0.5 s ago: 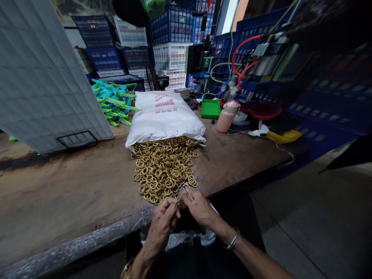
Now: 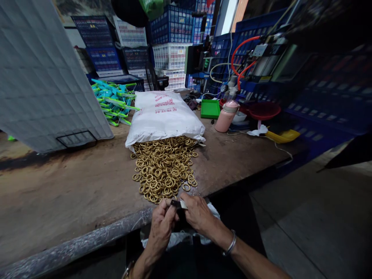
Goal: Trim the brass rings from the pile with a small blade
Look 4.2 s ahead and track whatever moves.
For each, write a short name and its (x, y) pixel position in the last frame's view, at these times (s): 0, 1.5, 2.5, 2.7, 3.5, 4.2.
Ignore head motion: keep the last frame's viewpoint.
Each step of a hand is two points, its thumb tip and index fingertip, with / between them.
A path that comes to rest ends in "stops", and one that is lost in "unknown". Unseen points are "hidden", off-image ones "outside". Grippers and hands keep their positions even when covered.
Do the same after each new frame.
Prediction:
small blade with white-wrapped handle: (181, 205) (185, 195) (181, 204) (180, 204) (170, 190) (185, 181)
brass ring: hidden (175, 199) (175, 203) (172, 203) (161, 215) hidden
left hand: (177, 205)/(176, 215) (177, 201)/(179, 205) (175, 201)/(174, 208) (175, 203)/(174, 212) (161, 202)/(164, 204) (168, 186)/(168, 185)
right hand: (189, 206)/(182, 203) (178, 194)/(181, 206) (184, 207)/(179, 207) (187, 206)/(182, 204) (177, 193)/(169, 187) (179, 179)/(179, 184)

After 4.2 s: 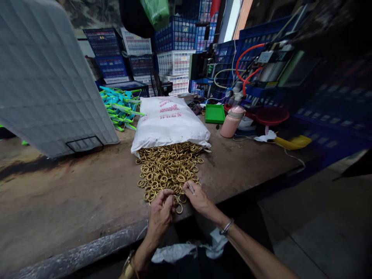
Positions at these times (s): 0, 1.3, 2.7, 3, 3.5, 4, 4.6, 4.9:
small blade with white-wrapped handle: (191, 188) (199, 196) (184, 203) (194, 208) (195, 213) (196, 214) (196, 212) (193, 226)
left hand: (174, 194)/(174, 192) (170, 193)/(170, 194) (184, 227)/(181, 234) (183, 222)/(179, 217) (184, 221)/(186, 225) (186, 223)/(187, 230) (183, 225)/(186, 233) (183, 225)/(181, 229)
right hand: (184, 187)/(185, 192) (193, 196)/(192, 197) (189, 205)/(185, 203) (188, 208)/(185, 207) (187, 214)/(190, 224) (188, 215)/(191, 223) (189, 215)/(188, 224) (194, 232)/(189, 233)

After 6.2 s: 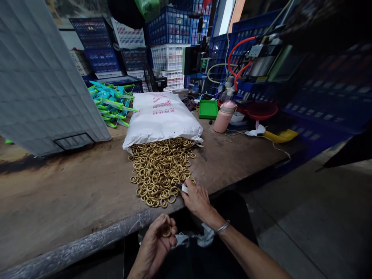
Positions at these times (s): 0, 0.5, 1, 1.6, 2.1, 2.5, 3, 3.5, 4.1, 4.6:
small blade with white-wrapped handle: (184, 188) (191, 193) (188, 201) (189, 198) (182, 210) (181, 193) (181, 186) (185, 188) (184, 196) (185, 197)
brass ring: hidden (182, 200) (177, 205) (178, 208) (172, 209) (174, 216) (167, 218) hidden hidden hidden
brass ring: hidden hidden hidden hidden hidden hidden hidden (176, 195) (173, 199) (175, 204)
left hand: (167, 216)/(169, 221) (177, 210)/(176, 203) (179, 209)/(179, 213) (175, 208)/(176, 215) (174, 210)/(172, 219) (172, 212)/(179, 222) (169, 205)/(172, 212) (173, 202)/(177, 193) (173, 206)/(178, 203) (178, 208)/(178, 218)
right hand: (185, 190)/(185, 187) (185, 197)/(187, 199) (178, 204)/(181, 208) (182, 199)/(183, 210) (188, 215)/(182, 213) (185, 197)/(180, 194) (181, 188)/(181, 190) (180, 201)/(181, 202) (175, 198)/(178, 205) (176, 201)/(181, 206)

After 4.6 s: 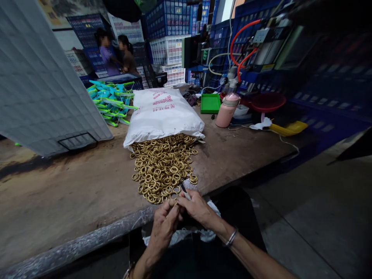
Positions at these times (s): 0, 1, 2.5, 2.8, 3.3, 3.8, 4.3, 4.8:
small blade with white-wrapped handle: (186, 194) (182, 191) (187, 198) (187, 196) (189, 195) (187, 202) (187, 192) (180, 178)
brass ring: (176, 201) (173, 209) hidden hidden hidden hidden hidden hidden
brass ring: hidden hidden (175, 196) (176, 196) (177, 195) (178, 198) (183, 211) (167, 222)
left hand: (178, 205)/(180, 215) (173, 207)/(179, 219) (178, 201)/(176, 198) (177, 201)/(178, 207) (180, 199)/(180, 211) (182, 200)/(180, 209) (182, 210)/(181, 219) (171, 208)/(174, 203)
right hand: (177, 198)/(182, 203) (188, 196)/(183, 193) (183, 198)/(185, 203) (181, 196)/(183, 201) (181, 195)/(185, 201) (190, 206)/(185, 205) (194, 198)/(189, 194) (183, 180)/(182, 178)

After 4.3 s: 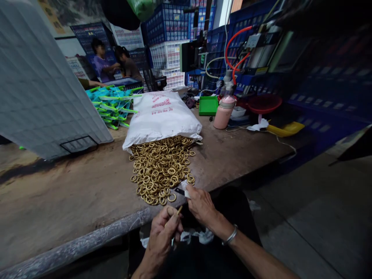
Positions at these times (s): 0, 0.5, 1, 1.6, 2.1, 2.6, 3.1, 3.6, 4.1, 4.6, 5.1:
small blade with white-wrapped handle: (184, 193) (177, 179) (179, 196) (183, 195) (185, 198) (180, 209) (181, 208) (173, 196) (180, 189) (185, 194) (182, 198)
brass ring: (179, 211) (164, 222) hidden hidden hidden hidden hidden hidden hidden hidden hidden
brass ring: hidden hidden (170, 196) (174, 202) (174, 205) (171, 208) (172, 209) hidden hidden hidden hidden
left hand: (178, 210)/(177, 219) (167, 208)/(171, 204) (167, 195)/(169, 194) (173, 203)/(175, 210) (172, 206)/(175, 213) (173, 206)/(174, 214) (172, 211)/(172, 221) (178, 218)/(177, 229) (180, 222)/(183, 228) (175, 209)/(180, 203) (172, 205)/(175, 214)
right hand: (191, 199)/(186, 195) (180, 181)/(180, 179) (181, 198)/(177, 196) (175, 195)/(178, 202) (178, 197)/(181, 205) (186, 212)/(179, 210) (186, 212)/(181, 211) (177, 198)/(176, 194) (184, 193)/(182, 191) (180, 200)/(180, 204) (173, 201)/(177, 207)

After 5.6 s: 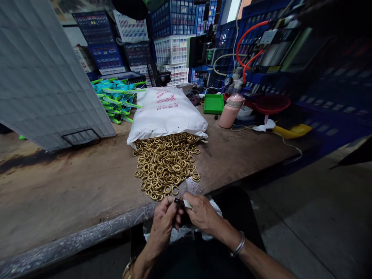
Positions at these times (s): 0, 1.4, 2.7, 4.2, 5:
small blade with white-wrapped handle: (185, 203) (186, 191) (186, 191) (177, 166) (178, 192)
brass ring: (176, 201) (164, 208) hidden (162, 220) hidden
brass ring: hidden (177, 198) (175, 200) (164, 211) hidden
left hand: (178, 201)/(179, 206) (172, 202)/(170, 196) (172, 201)/(174, 208) (165, 200)/(169, 202) (170, 191)/(171, 192)
right hand: (188, 205)/(185, 207) (179, 195)/(181, 199) (178, 193)/(179, 203) (181, 169)/(179, 167) (181, 194)/(175, 191)

